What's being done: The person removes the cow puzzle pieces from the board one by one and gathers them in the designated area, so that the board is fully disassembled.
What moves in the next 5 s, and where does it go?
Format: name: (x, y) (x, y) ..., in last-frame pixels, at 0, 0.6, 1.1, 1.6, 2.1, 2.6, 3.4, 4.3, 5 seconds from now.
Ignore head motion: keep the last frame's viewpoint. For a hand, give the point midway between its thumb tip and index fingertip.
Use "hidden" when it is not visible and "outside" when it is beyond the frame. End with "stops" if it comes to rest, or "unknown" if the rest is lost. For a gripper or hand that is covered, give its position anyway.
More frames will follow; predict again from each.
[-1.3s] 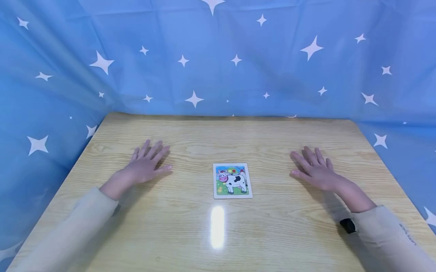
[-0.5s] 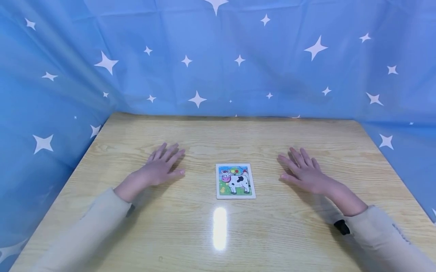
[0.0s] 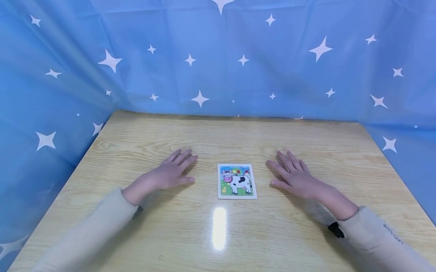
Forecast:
left hand: (200, 167) (213, 172) (222, 176) (227, 177) stops
right hand: (274, 173) (264, 178) (256, 180) (251, 183) (246, 186) (245, 186) (245, 187) (243, 189) (243, 190)

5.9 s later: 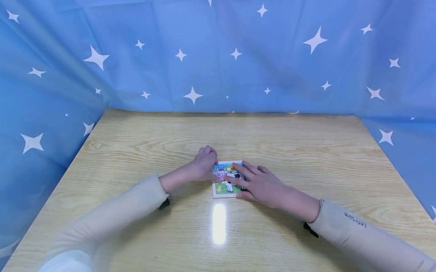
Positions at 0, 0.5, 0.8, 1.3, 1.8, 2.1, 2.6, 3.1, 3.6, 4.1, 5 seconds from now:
blue corner puzzle piece with cow horns: (221, 169) (220, 168) (220, 167) (217, 164) (208, 165) (200, 164) (192, 165) (182, 164) (174, 163) (165, 164) (154, 167)
left hand: (223, 174) (223, 170) (223, 166) (219, 160) (210, 161) (203, 159) (193, 161) (184, 161) (176, 159) (167, 160) (157, 163)

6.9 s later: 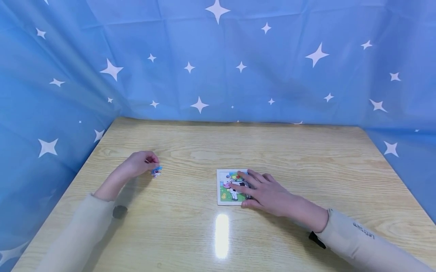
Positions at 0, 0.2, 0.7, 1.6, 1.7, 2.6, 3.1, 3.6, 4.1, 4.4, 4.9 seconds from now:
left hand: (162, 166) (166, 167) (184, 171) (215, 182) (218, 181) (231, 182) (234, 182) stops
right hand: (241, 195) (241, 194) (242, 192) (251, 186) (251, 185) (253, 186) (253, 185) (253, 186) (250, 189) stops

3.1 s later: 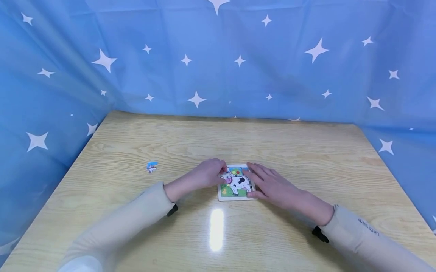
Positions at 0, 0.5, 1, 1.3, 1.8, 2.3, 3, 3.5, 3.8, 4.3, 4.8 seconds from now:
puzzle piece with yellow and orange trees: (236, 172) (236, 172) (236, 172) (236, 172) (236, 171) (236, 171) (237, 172) (237, 171) (237, 171) (234, 170) (227, 170)
left hand: (231, 179) (234, 178) (233, 179) (233, 179) (233, 179) (233, 178) (233, 178) (234, 173) (234, 172) (229, 170) (223, 170)

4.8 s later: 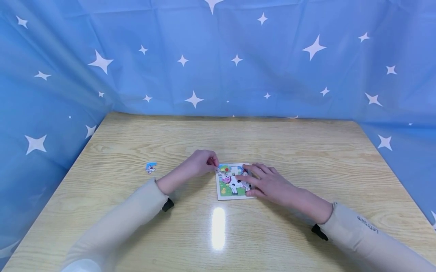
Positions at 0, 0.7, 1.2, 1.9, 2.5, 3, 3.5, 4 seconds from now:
puzzle piece with yellow and orange trees: (225, 169) (211, 171) (202, 170) (189, 169) (179, 167) (171, 164) (165, 165) (163, 165)
left hand: (221, 169) (208, 170) (199, 168) (185, 168) (176, 167) (167, 165) (162, 165) (161, 166)

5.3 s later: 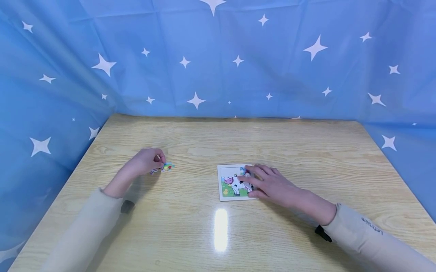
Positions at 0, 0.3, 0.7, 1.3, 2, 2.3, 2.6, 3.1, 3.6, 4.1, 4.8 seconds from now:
left hand: (168, 166) (172, 166) (181, 168) (194, 173) (209, 177) (220, 176) (228, 176) (235, 176) (241, 177) (246, 178) (248, 179)
right hand: (248, 186) (248, 186) (248, 187) (248, 185) (255, 180) stops

